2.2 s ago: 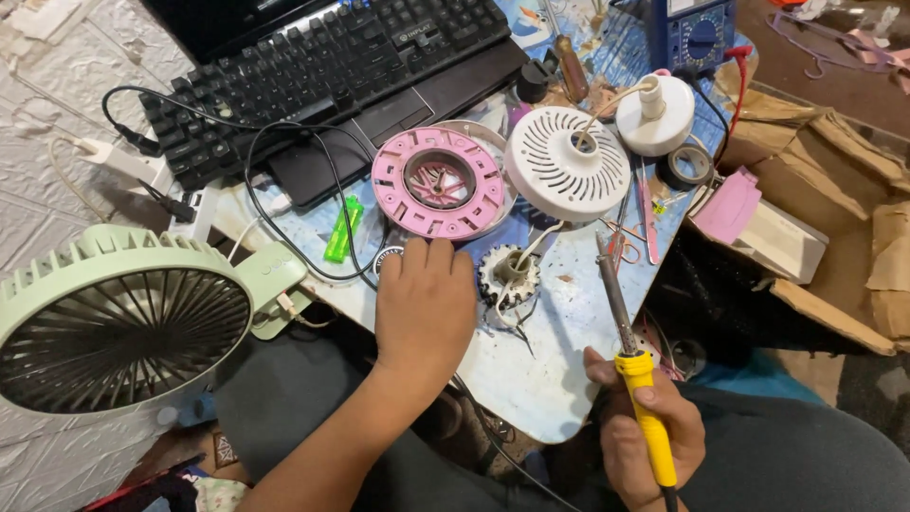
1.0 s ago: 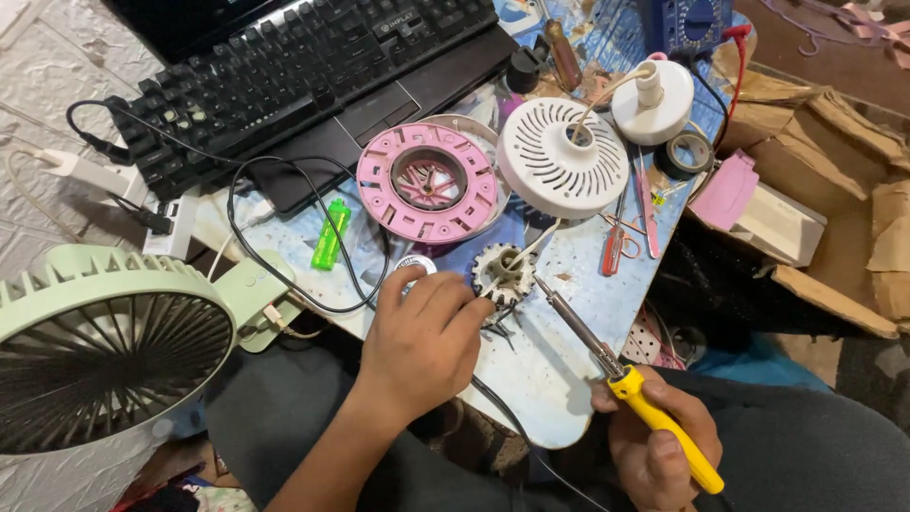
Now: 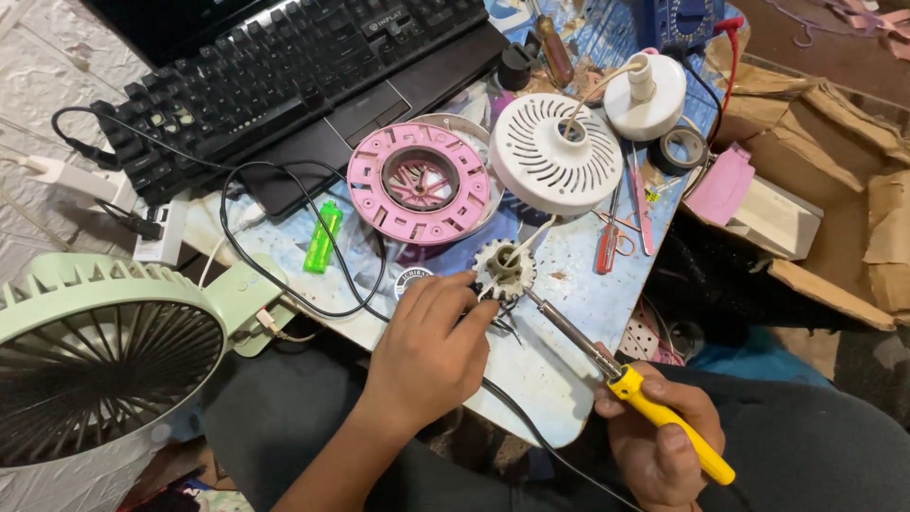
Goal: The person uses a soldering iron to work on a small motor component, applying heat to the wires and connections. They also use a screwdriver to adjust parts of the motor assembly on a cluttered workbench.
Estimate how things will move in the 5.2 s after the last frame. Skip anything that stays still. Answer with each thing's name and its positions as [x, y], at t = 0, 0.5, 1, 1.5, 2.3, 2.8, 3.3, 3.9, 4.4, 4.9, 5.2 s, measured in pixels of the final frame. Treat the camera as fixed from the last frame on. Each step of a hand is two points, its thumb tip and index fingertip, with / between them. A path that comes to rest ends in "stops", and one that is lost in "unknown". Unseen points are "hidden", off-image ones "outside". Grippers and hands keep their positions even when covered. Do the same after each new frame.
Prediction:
yellow-handled soldering iron: [628, 385] [631, 386] [629, 383] [635, 371] [635, 385] [635, 384] [637, 383] [637, 375] [634, 366] stops
left hand: [475, 319]/[491, 308] [470, 313]/[490, 298] [486, 303]/[493, 289] [487, 301]/[491, 295] [483, 301]/[486, 288] [482, 302]/[485, 286] [482, 303]/[486, 286] [479, 300]/[487, 278] [480, 298]/[489, 269] stops
right hand: [669, 425]/[648, 384] [673, 426]/[648, 385] [673, 418]/[646, 382] [694, 398]/[659, 365] [676, 415]/[656, 379] [671, 428]/[659, 395] [660, 432]/[658, 395] [662, 390]/[658, 378] [660, 375]/[656, 371] stops

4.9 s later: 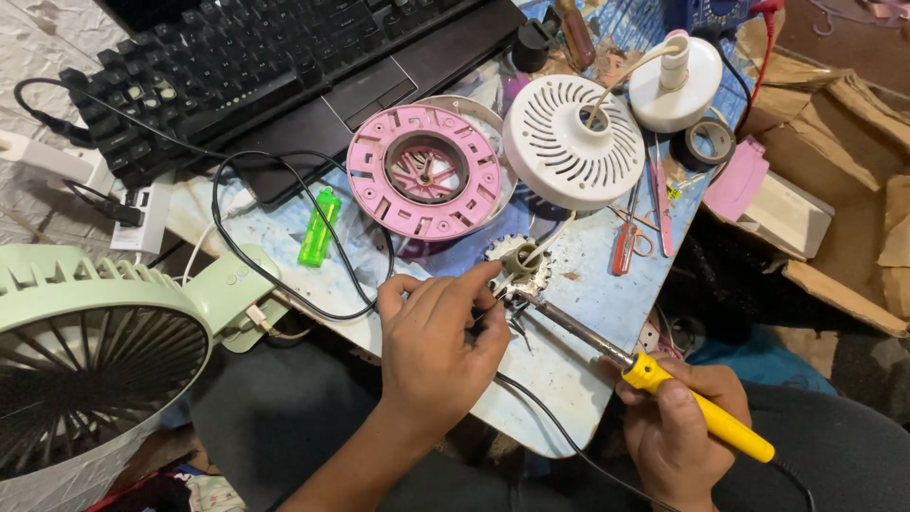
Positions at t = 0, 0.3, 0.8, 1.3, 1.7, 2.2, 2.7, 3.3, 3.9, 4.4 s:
left hand: [488, 299]/[498, 269] [487, 300]/[498, 269] [487, 300]/[499, 269] [487, 301]/[498, 269] [486, 300]/[497, 269] [497, 302]/[503, 279] [508, 301]/[502, 277] [501, 311]/[497, 311] [484, 306]/[502, 286] [488, 311]/[510, 311]
right hand: [673, 386]/[668, 379] [671, 385]/[666, 378] [666, 391]/[665, 373] [658, 398]/[661, 377] [658, 402]/[661, 378] [664, 401]/[664, 375] [659, 406]/[662, 379] [676, 411]/[671, 385] [678, 415]/[671, 385] [688, 399]/[676, 382]

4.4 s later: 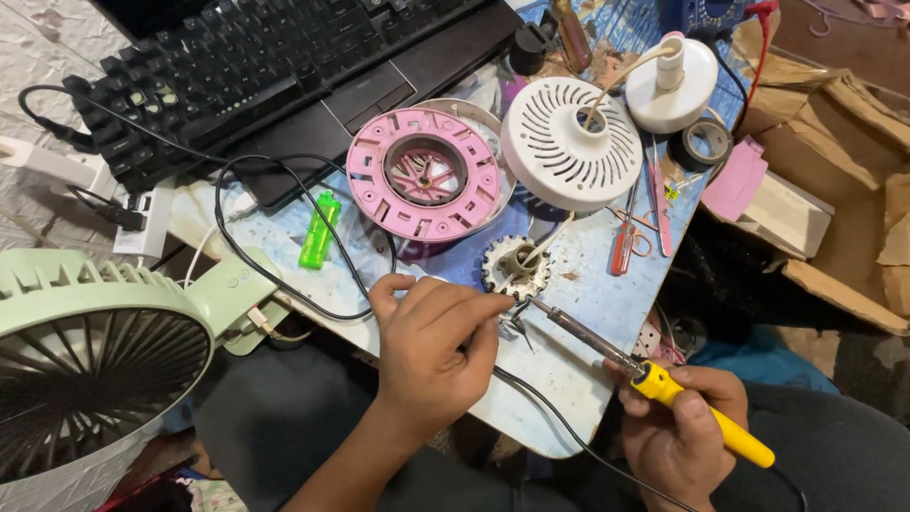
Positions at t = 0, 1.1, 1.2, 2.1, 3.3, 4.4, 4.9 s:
yellow-handled soldering iron: [653, 381] [649, 381] [648, 383] [637, 387] [630, 391] stops
left hand: [487, 310]/[509, 311] [493, 310]/[516, 305] [493, 310]/[515, 305] [490, 309]/[511, 301] [490, 308]/[512, 299] [488, 302]/[513, 279] [488, 299]/[513, 269]
right hand: [688, 397]/[676, 381] [681, 397]/[672, 384] [680, 398]/[669, 383] [664, 421]/[659, 395] [652, 423]/[650, 401] [643, 425]/[644, 398] [641, 424]/[642, 397]

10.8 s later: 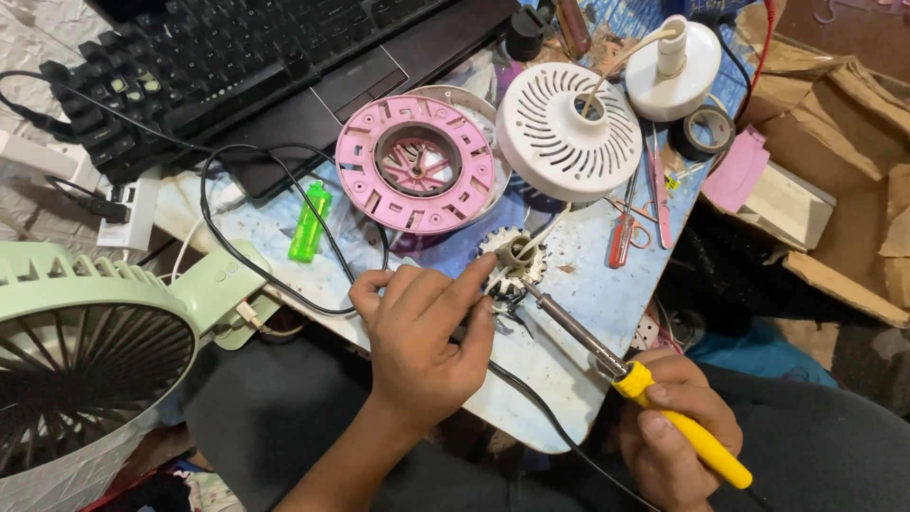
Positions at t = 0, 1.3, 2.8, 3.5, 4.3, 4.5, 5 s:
yellow-handled soldering iron: [634, 381] [678, 413] [620, 391] [640, 392] [650, 378] [634, 380] [628, 382]
left hand: [481, 294]/[496, 263] [476, 296]/[499, 290] [481, 300]/[503, 287] [485, 306]/[502, 271] stops
right hand: [651, 428]/[651, 397] [704, 454]/[707, 423] [642, 424]/[640, 394] [674, 423]/[668, 386] [693, 406]/[677, 371] [667, 408]/[661, 373] [658, 410]/[651, 380]

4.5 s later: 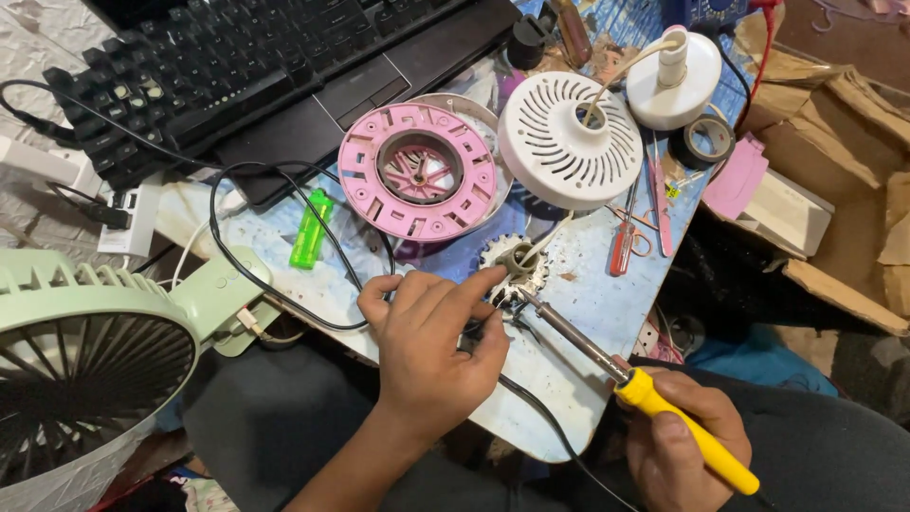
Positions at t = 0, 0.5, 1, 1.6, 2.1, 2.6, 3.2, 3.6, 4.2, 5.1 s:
yellow-handled soldering iron: [636, 388] [629, 390] [629, 390] [633, 397] [649, 397] [646, 396] [646, 393] [646, 392] [672, 381] [642, 250]
small white motor stator with wires: [513, 266] [514, 266] [514, 265] [513, 266] [515, 268] [520, 268] [521, 272] [525, 281] [530, 281] [535, 283]
left hand: [487, 310]/[505, 278] [490, 306]/[510, 280] [490, 306]/[511, 279] [483, 316]/[504, 282] [498, 310]/[515, 277] [491, 315]/[503, 270] [491, 305]/[508, 265] [491, 301]/[512, 267] [504, 315]/[515, 279] [507, 323]/[503, 329]
right hand: [668, 416]/[662, 382] [659, 418]/[652, 388] [658, 418]/[653, 388] [666, 429]/[662, 394] [686, 431]/[682, 389] [685, 433]/[676, 391] [685, 429]/[671, 386] [685, 427]/[672, 387] [707, 425]/[699, 385] [557, 304]/[619, 289]

